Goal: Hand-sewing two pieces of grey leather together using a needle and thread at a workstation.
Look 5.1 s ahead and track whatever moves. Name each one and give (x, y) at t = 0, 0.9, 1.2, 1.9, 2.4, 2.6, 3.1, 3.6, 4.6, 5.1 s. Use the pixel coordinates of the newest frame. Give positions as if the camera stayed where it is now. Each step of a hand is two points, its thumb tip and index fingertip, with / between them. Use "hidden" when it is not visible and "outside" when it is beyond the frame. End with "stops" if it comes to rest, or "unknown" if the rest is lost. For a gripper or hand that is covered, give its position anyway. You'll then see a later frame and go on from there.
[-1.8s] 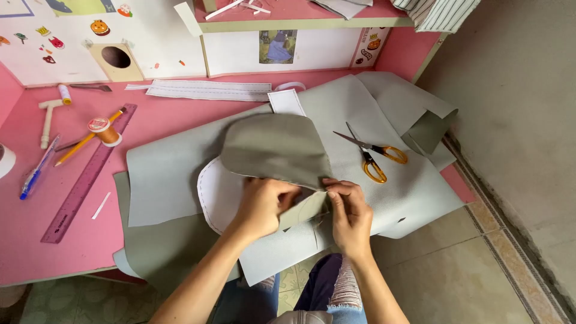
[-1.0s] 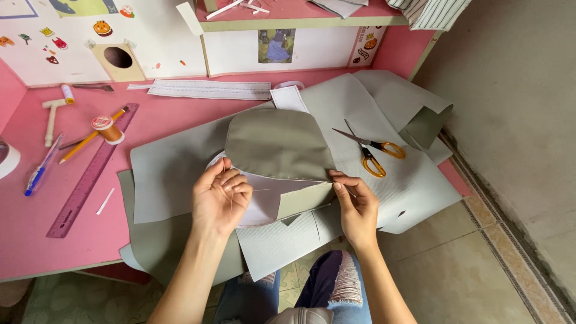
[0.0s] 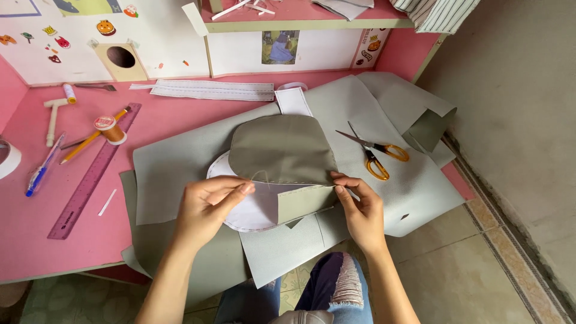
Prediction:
grey leather pouch panels with white backing: (279, 169) (275, 169) (275, 169) (275, 169) (286, 163) (289, 166) (309, 179) (305, 176) stops
sewing needle with thread: (251, 183) (239, 195) (248, 203) (247, 192) hidden hidden hidden hidden hidden hidden
left hand: (250, 190)/(255, 185) (233, 197)/(237, 198) (255, 206)/(251, 206) (251, 201)/(258, 189) (295, 196)/(295, 200) (308, 192)/(318, 192) (338, 160)/(334, 171) (336, 157)/(329, 168) (339, 160)/(334, 165) (339, 161)/(337, 162)
right hand: (339, 185)/(335, 182) (318, 188)/(315, 175) (258, 205)/(253, 196) (271, 208)/(287, 190) (313, 215)/(321, 199) (334, 220)/(347, 193) (381, 206)/(391, 169) (382, 190)/(389, 155) (379, 188)/(383, 155) (379, 187)/(384, 155)

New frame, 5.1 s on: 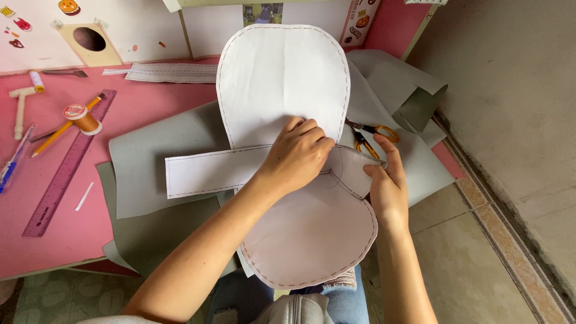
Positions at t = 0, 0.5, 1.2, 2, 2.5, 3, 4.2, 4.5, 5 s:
grey leather pouch panels with white backing: (292, 162) (290, 164) (283, 163) (259, 164) (249, 189) (236, 195) (234, 140) stops
sewing needle with thread: hidden hidden hidden (309, 161) (317, 174) (344, 181) (289, 174) (284, 162) (285, 162)
left hand: (328, 144)/(325, 146) (325, 151)/(326, 157) (324, 152)/(328, 149) (303, 161)/(306, 161) (316, 191)/(303, 191) (273, 194)/(274, 196) (264, 165)/(271, 144) (271, 157)/(270, 151) (269, 153)/(262, 155)
right hand: (369, 171)/(374, 136) (363, 178)/(364, 150) (354, 171)/(361, 168) (316, 185)/(313, 173) (317, 174)/(314, 176) (364, 168)/(358, 176) (293, 173)/(289, 170) (286, 165)/(283, 168) (285, 165)/(280, 169)

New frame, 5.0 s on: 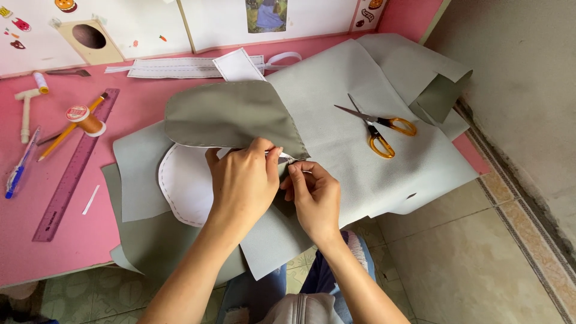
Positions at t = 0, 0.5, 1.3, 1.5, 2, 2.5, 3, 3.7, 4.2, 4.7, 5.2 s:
grey leather pouch panels with white backing: (232, 140) (230, 140) (226, 155) (225, 155) (221, 158) (218, 158) (219, 158) (221, 155) (220, 153) (212, 156) (210, 157)
sewing needle with thread: (292, 163) (290, 164) (285, 173) (283, 185) (273, 169) (282, 152) (330, 83) (344, 28) (317, 72) (260, 161) (261, 165)
left hand: (274, 153)/(268, 155) (275, 154)/(268, 155) (278, 180)/(279, 173) (269, 177)/(274, 175) (267, 180)/(271, 179) (265, 181)/(269, 181) (261, 180)/(266, 178) (266, 180)/(270, 179) (253, 180)/(260, 168) (246, 178)/(254, 173) (246, 176)/(254, 173)
right hand: (291, 167)/(287, 171) (291, 167)/(285, 170) (285, 175)/(281, 175) (287, 174)/(291, 174) (276, 171)/(277, 174) (284, 154)/(285, 151) (330, 83)/(329, 90) (349, 23)/(355, 27) (317, 71)/(321, 61) (265, 159)/(255, 159) (264, 162)/(257, 165)

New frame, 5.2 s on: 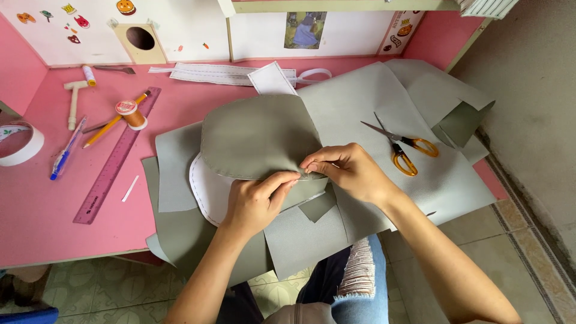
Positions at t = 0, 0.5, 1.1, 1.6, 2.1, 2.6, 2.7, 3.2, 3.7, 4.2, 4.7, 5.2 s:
left hand: (290, 178)/(298, 176) (290, 180)/(297, 177) (292, 178)/(297, 176) (293, 173)/(299, 169) (296, 180)/(302, 169) (292, 183)/(293, 176) (292, 182)/(291, 178) (293, 182)/(288, 177) (295, 181)/(284, 175) (293, 180)/(279, 177) stops
right hand: (308, 167)/(301, 169) (308, 168)/(300, 170) (305, 167)/(298, 170) (305, 159)/(299, 158) (303, 163)/(292, 165) (297, 162)/(288, 164) (297, 160)/(289, 163) (300, 163)/(290, 168) (299, 163)/(291, 167) (298, 167)/(289, 170) (305, 165)/(295, 167) (303, 164)/(295, 164)

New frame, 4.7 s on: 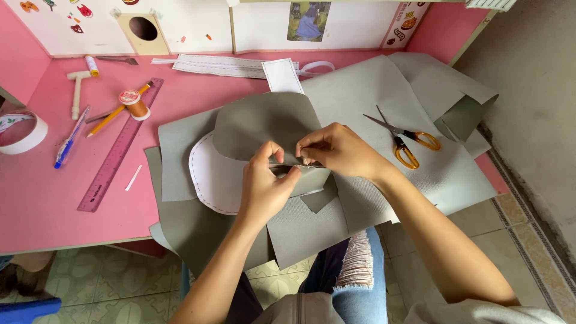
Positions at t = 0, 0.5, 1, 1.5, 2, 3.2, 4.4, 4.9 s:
sewing needle with thread: (301, 160) (302, 159) (301, 159) (302, 162) (301, 163) (298, 163) (304, 166) (308, 171)
left hand: (296, 170)/(280, 166) (294, 170)/(280, 166) (293, 170)/(278, 168) (293, 171)/(276, 169) (296, 173)/(284, 164) (293, 171)/(274, 168) (290, 174)/(270, 172) (292, 174)/(271, 175)
right hand: (306, 154)/(296, 156) (304, 153)/(296, 154) (303, 153)/(295, 156) (304, 156)/(293, 158) (302, 155)/(293, 160) (301, 157)/(289, 156) (309, 161)/(304, 163) (312, 168)/(311, 172)

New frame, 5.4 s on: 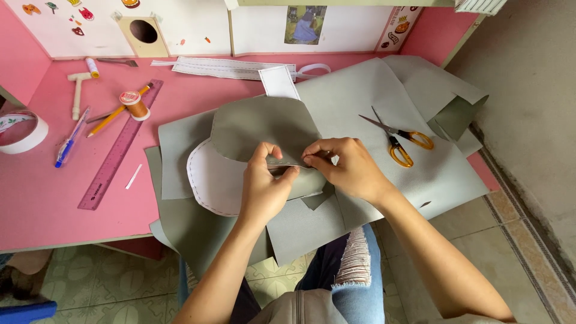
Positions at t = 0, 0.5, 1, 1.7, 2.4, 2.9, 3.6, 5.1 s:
grey leather pouch panels with white backing: (262, 151) (268, 151) (273, 153) (322, 125) (388, 138) (314, 132) (290, 151) (286, 154)
sewing needle with thread: (305, 163) (316, 168) (324, 165) (370, 170) (363, 170) (357, 169) (341, 168) hidden
left hand: (295, 169)/(280, 163) (306, 175)/(289, 167) (314, 180)/(307, 156) (328, 178)/(328, 165) (370, 211)/(377, 221) (318, 183)/(319, 186) (298, 190)/(320, 175) (298, 200)/(332, 168)
right hand: (311, 159)/(305, 159) (325, 167)/(320, 167) (331, 165)/(326, 167) (377, 169)/(379, 168) (390, 206)/(400, 221) (362, 169)/(356, 168) (342, 166)/(339, 169) (349, 184)/(341, 170)

